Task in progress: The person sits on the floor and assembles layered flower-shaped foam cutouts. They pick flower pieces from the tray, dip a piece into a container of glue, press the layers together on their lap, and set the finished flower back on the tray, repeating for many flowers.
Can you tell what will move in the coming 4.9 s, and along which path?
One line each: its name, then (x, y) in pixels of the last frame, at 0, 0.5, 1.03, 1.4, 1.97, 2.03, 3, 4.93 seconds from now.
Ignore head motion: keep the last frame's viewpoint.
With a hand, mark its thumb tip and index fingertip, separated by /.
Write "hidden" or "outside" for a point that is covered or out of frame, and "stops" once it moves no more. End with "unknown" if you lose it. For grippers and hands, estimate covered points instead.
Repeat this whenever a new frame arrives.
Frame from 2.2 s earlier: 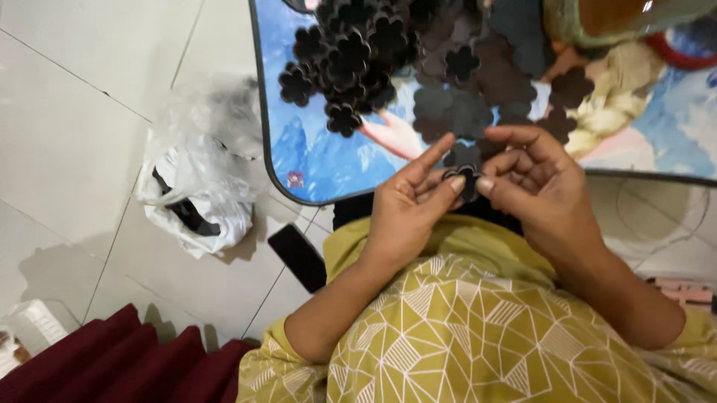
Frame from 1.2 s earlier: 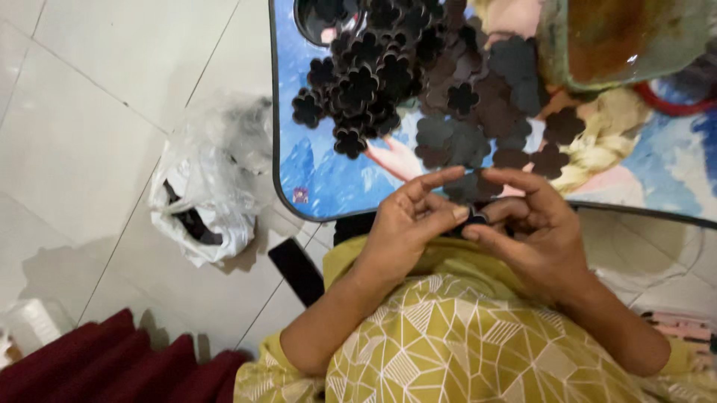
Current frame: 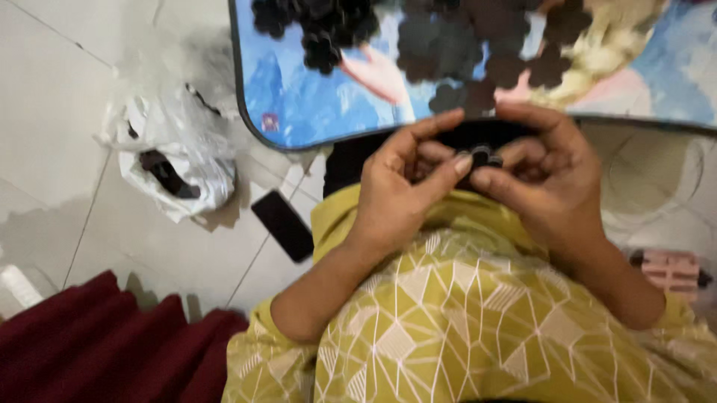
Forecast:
layered black foam flower: (479, 158) (462, 147) (479, 142) (484, 151) (482, 121) (463, 76) hidden hidden
left hand: (464, 169)/(457, 119) (446, 147)/(434, 106) (464, 148)/(456, 106) (474, 155)/(470, 109) (463, 125)/(458, 73) (446, 90)/(436, 36) outside (206, 64)/(214, 78)
right hand: (478, 175)/(504, 105) (502, 180)/(537, 101) (485, 163)/(511, 91) (490, 168)/(515, 93) (519, 139)/(554, 68) (526, 132)/(559, 64) (556, 111)/(588, 64) unknown

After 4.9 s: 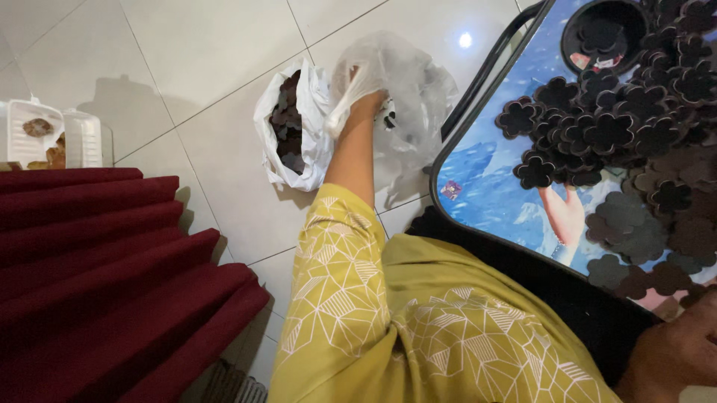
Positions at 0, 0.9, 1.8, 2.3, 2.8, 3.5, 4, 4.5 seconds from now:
bunch of small black-and-white flower cutouts: hidden (382, 103) (362, 143) (425, 192) (409, 221) (523, 187) (556, 194) (572, 179)
pile of layered black flowers: (599, 118) (599, 118) (599, 118) (599, 118) (629, 99) (669, 90) (646, 124) (646, 124)
left hand: (381, 71)/(374, 83) (402, 68)/(396, 81) (370, 147)/(364, 123) (413, 194)/(412, 157) (397, 226)/(402, 191) (502, 198)/(512, 163) (505, 188)/(520, 133) (502, 240)/(515, 218)

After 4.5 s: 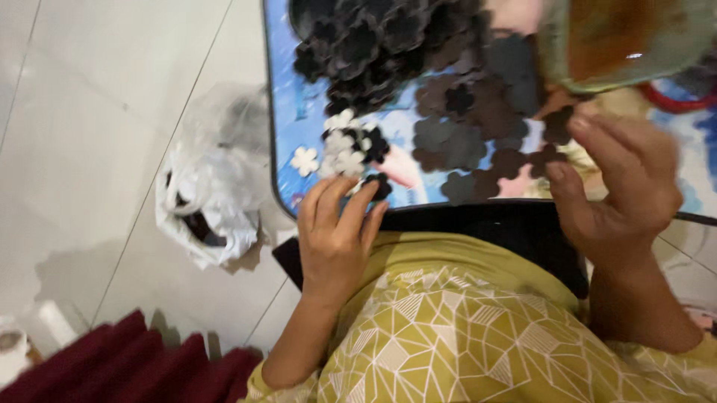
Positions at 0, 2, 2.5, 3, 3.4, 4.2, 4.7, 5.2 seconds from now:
small black-and-white flower cutout: hidden hidden hidden hidden (381, 133) (466, 214) (463, 219) (461, 224)
left hand: (379, 205)/(369, 184) (388, 194)/(379, 168) (379, 195)/(365, 182) (404, 148)/(387, 124) (394, 148)/(385, 130) (446, 214)/(446, 170) (446, 218)/(448, 179) (444, 221)/(448, 182)

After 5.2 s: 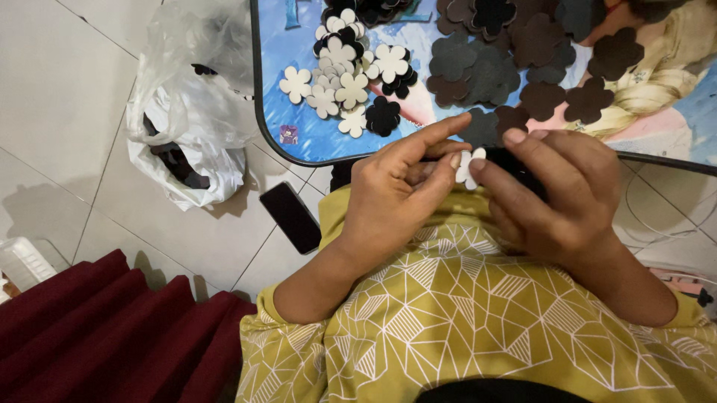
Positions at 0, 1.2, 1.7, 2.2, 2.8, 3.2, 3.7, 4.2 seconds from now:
small black-and-white flower cutout: (470, 167) (487, 195) (609, 138) (565, 154) (517, 196) (509, 207) (506, 207) (502, 205)
large gray-and-brown flower cutout: (479, 127) (479, 127) (483, 126) (485, 159) (500, 188) (507, 202) stops
left hand: (452, 163)/(461, 117) (472, 180)/(488, 141) (475, 161)/(474, 132) (463, 149)/(472, 140) (481, 188)/(499, 151) (487, 201)/(503, 160) (481, 199)/(502, 160) (484, 201)/(495, 157)
right hand: (496, 184)/(479, 168) (503, 185)/(537, 149) (610, 151)/(684, 117) (590, 157)/(630, 116) (540, 193)/(560, 133) (533, 206)/(545, 139) (526, 206)/(543, 135) (521, 202)/(540, 134)

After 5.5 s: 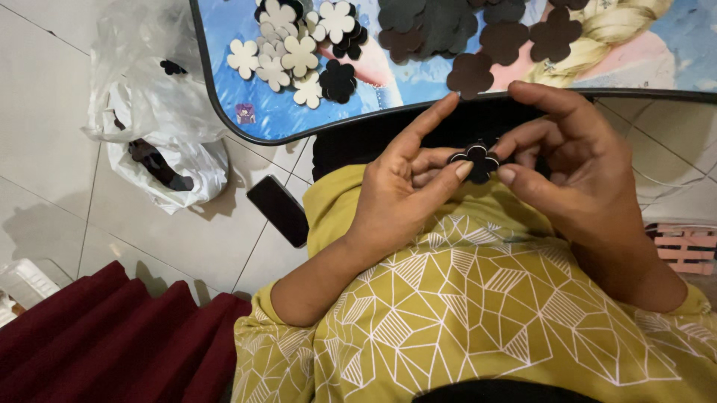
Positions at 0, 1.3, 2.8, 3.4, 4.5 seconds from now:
left hand: (463, 172)/(447, 99) (480, 181)/(457, 96) (468, 166)/(452, 99) stops
right hand: (503, 177)/(518, 94) (514, 157)/(536, 89) (506, 155)/(524, 89) (504, 156)/(529, 85) (495, 153)/(515, 84)

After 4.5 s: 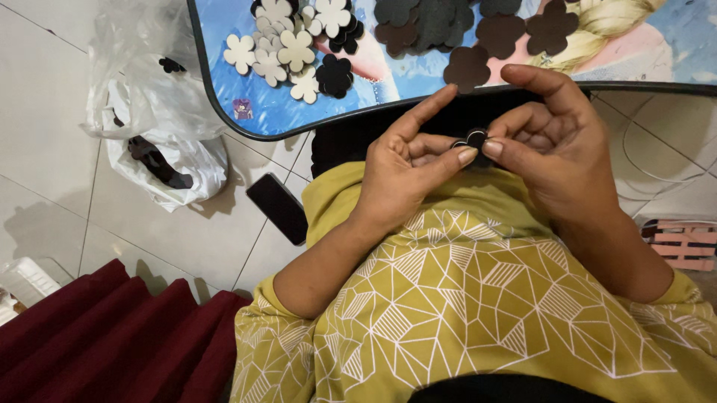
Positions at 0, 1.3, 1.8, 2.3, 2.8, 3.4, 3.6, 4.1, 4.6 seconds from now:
large olive-brown flower cutout: hidden hidden outside (400, 5) (394, 8) (359, 14) stops
large dark gray flower cutout: hidden hidden hidden hidden hidden (385, 34) (377, 48) hidden hidden
left hand: (465, 157)/(450, 91) (330, 6)/outside (409, 47)/(402, 5) (389, 48)/(393, 12) (390, 44)/outside (374, 57)/outside (383, 67)/(360, 22) (318, 91)/(305, 85) (355, 91)/(326, 68)
right hand: (492, 148)/(512, 77) (538, 95)/(536, 52) (592, 58)/(587, 10) outside outside (586, 41)/outside (598, 113)/outside (589, 172)/(550, 83) (531, 199)/(490, 123)

